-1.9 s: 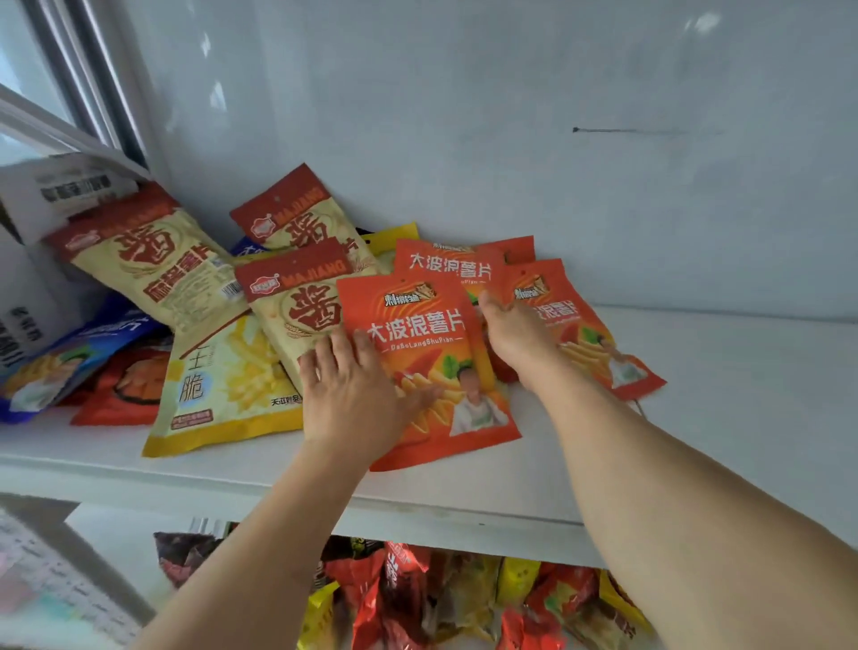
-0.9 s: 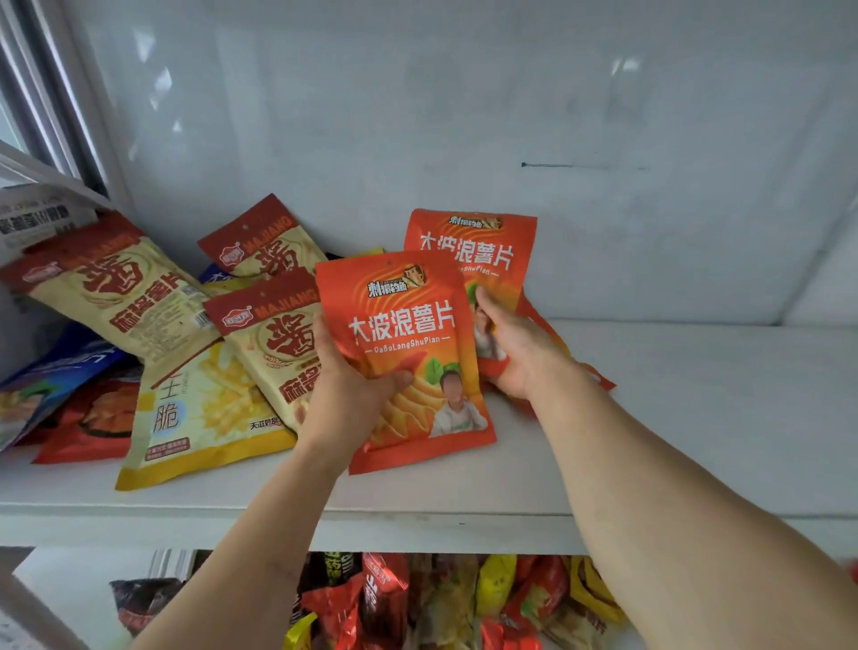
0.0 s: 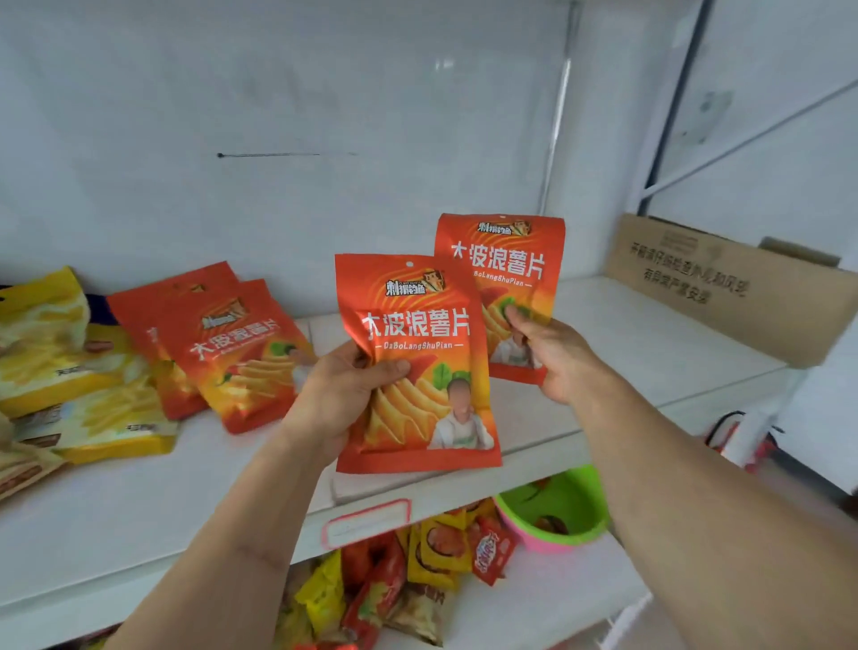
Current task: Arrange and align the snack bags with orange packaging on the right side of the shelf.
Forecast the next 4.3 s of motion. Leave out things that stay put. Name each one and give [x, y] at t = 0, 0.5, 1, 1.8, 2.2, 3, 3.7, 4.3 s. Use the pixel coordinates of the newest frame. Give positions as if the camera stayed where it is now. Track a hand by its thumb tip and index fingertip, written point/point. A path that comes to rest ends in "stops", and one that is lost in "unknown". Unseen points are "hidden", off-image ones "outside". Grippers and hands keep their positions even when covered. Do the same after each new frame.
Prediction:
orange chip bag: [416, 362] [523, 322] [550, 290] [560, 270] [560, 266] [561, 255] [571, 252] [571, 252]
orange chip bag: [504, 295] [595, 277] [609, 257] [600, 230] [597, 228] [580, 206] stops
orange chip bag: [241, 357] [241, 357] [241, 357] [241, 357] [241, 357] [241, 357] [241, 357] [261, 352]
left hand: [408, 370]/[402, 349] [543, 316]/[531, 302] [570, 279]/[560, 271] [581, 258]/[566, 256] [579, 283]/[561, 274] [559, 290]/[536, 285] [456, 353]/[452, 353] [275, 339]/[200, 363]
right hand: [494, 305]/[496, 327] [600, 282]/[604, 298] [623, 259]/[627, 274] [610, 248]/[594, 255] [599, 252]/[597, 255] [597, 278]/[602, 269] [501, 317]/[487, 318] [317, 314]/[326, 314]

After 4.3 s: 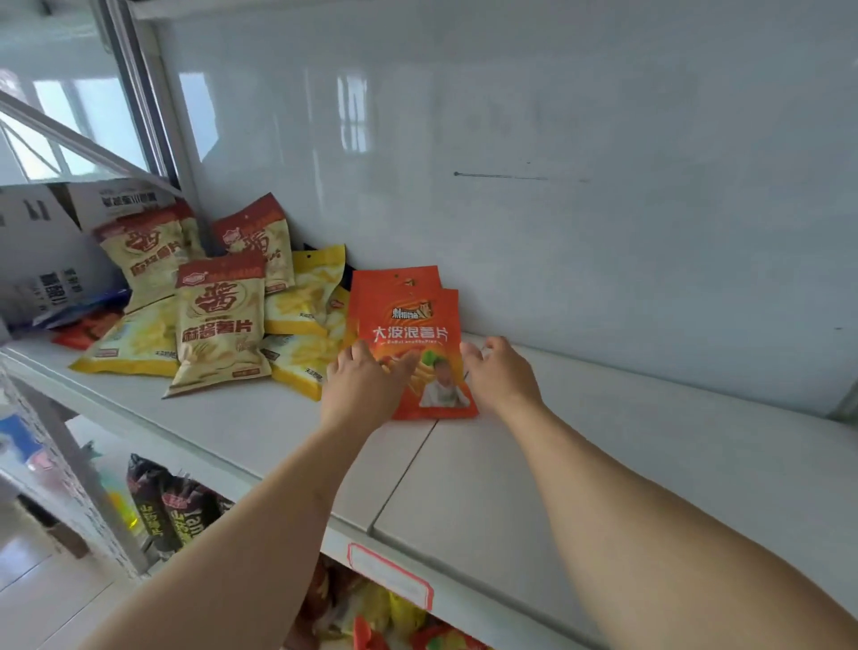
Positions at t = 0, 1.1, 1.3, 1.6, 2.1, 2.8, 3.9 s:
orange chip bag: [417, 354] [368, 348] [369, 351] [403, 362] [603, 401] outside outside
orange chip bag: [389, 284] [415, 317] [413, 312] [462, 322] [718, 374] outside outside
left hand: [413, 348]/[362, 344] [353, 344]/[342, 332] [353, 344]/[338, 333] [386, 358]/[377, 337] [590, 400]/[583, 377] outside outside
right hand: [466, 340]/[485, 343] [411, 293]/[396, 324] [393, 312]/[385, 334] [457, 319]/[442, 337] [733, 383]/[713, 403] outside outside

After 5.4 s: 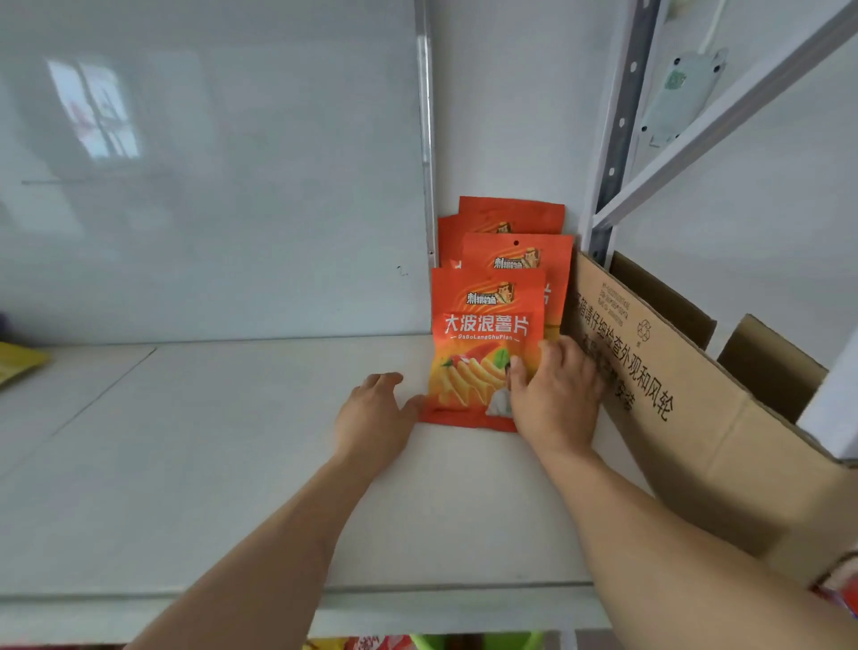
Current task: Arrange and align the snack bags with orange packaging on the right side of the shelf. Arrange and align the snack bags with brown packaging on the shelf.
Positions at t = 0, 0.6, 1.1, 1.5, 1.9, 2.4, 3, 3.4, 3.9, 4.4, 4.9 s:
brown and cream Majiang bag: outside outside outside outside outside outside outside outside outside [35, 416] [159, 358]
brown and cream Majiang bag: outside outside outside outside outside outside outside outside [55, 321] [213, 328] [302, 303]
left hand: [423, 390]/[399, 372] [114, 469]/[121, 457] outside outside outside outside outside outside outside [64, 375]/[93, 379] [184, 322]/[203, 331]
right hand: [515, 364]/[540, 355] [210, 437]/[226, 437] outside outside outside outside outside outside [46, 339]/[81, 355] [221, 346]/[233, 361] [316, 316]/[322, 330]

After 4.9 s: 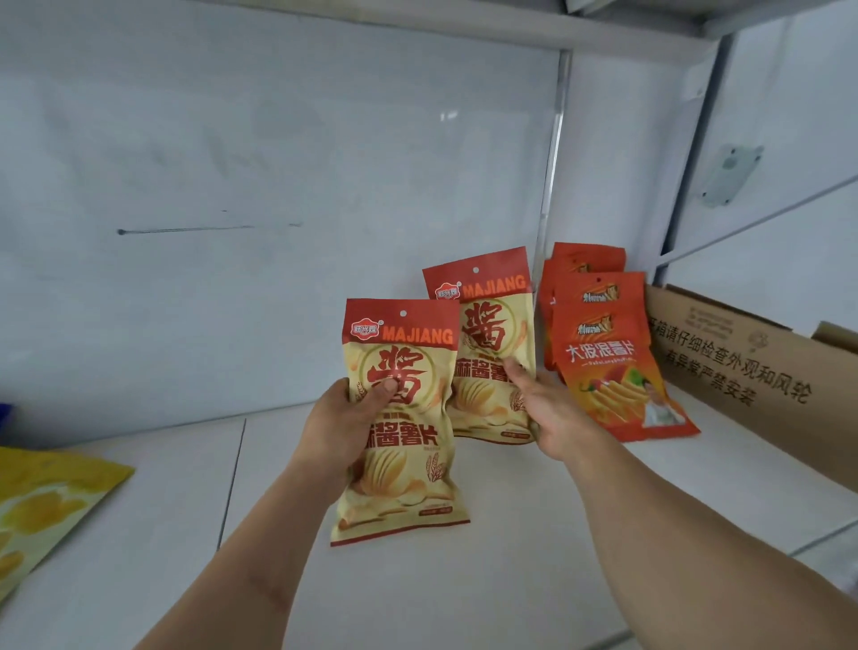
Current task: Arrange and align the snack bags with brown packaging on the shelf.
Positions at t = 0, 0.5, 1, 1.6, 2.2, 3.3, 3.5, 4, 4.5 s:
brown and cream Majiang bag: [399, 418] [446, 389] [483, 366] [486, 364] [484, 357] stops
brown and cream Majiang bag: [488, 346] [488, 332] [494, 270] [479, 267] stops
left hand: [396, 377]/[389, 386] [447, 354]/[430, 368] [476, 337]/[457, 356] [483, 360]/[462, 375] [485, 365]/[454, 374] [272, 511]/[254, 509] [171, 630]/[153, 646] outside outside
right hand: [501, 357]/[501, 370] [502, 336]/[499, 349] [524, 327]/[507, 344] [501, 338]/[498, 347] [503, 333]/[506, 350] [353, 487]/[351, 486] [283, 531]/[285, 526] outside outside

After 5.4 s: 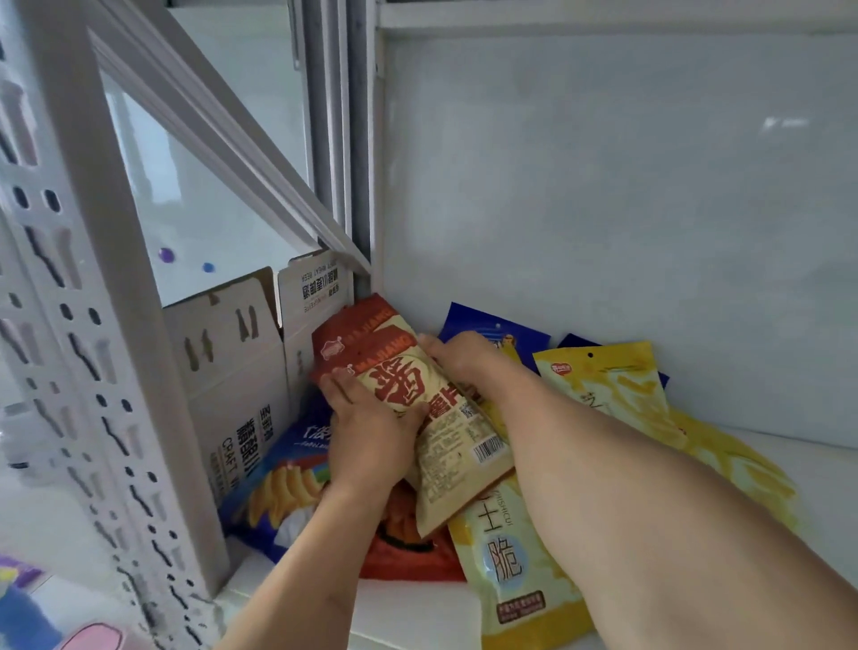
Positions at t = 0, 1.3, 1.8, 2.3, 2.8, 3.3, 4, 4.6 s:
brown and cream Majiang bag: [422, 418] outside outside outside outside outside outside outside
brown and cream Majiang bag: [375, 326] outside outside outside outside outside outside outside
left hand: [424, 397]/[330, 362] outside outside outside outside outside outside outside
right hand: [418, 330]/[441, 362] outside outside outside outside outside outside outside

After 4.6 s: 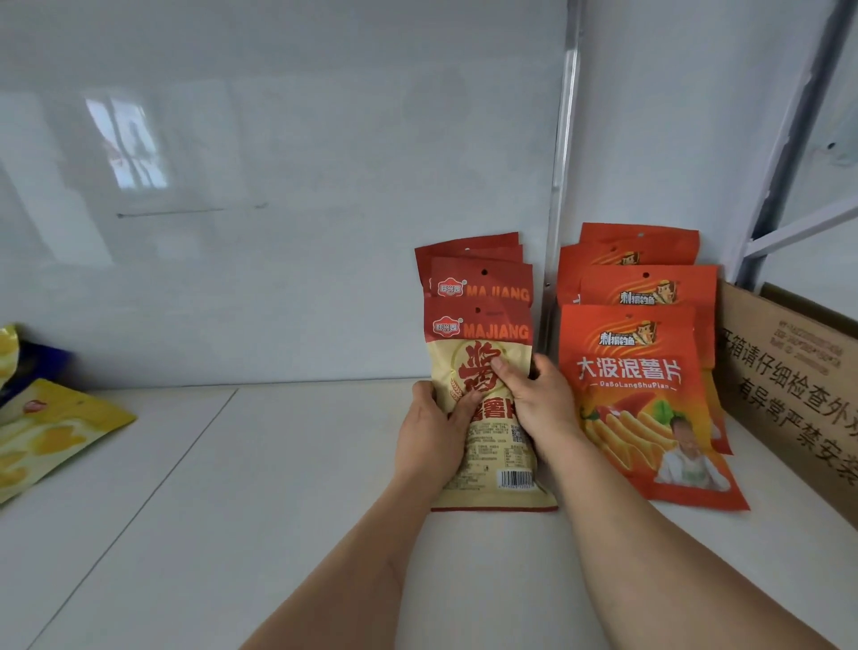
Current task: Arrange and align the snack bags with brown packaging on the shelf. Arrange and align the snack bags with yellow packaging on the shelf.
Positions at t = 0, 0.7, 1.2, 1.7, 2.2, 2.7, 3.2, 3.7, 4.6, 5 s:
yellow cheese crisp bag: [7, 355] [7, 355] [7, 355] [7, 355] outside [48, 396] [83, 399] [128, 410] [279, 385] [321, 370]
yellow cheese crisp bag: [51, 432] [51, 432] [51, 432] [68, 457] [88, 443] [92, 463] [132, 437] [228, 409] [376, 361] [390, 328]
left hand: [475, 386]/[445, 395] [258, 439]/[253, 433] outside outside outside outside outside outside/[15, 412] [210, 412]/[216, 385] [269, 396]/[268, 372]
right hand: [491, 355]/[502, 357] [356, 433]/[360, 418] [13, 502]/[49, 483] outside/[50, 446] outside/[35, 438] outside/[16, 433] [27, 440]/[38, 420] [123, 417]/[167, 404] [322, 362]/[355, 352] [346, 336]/[363, 328]

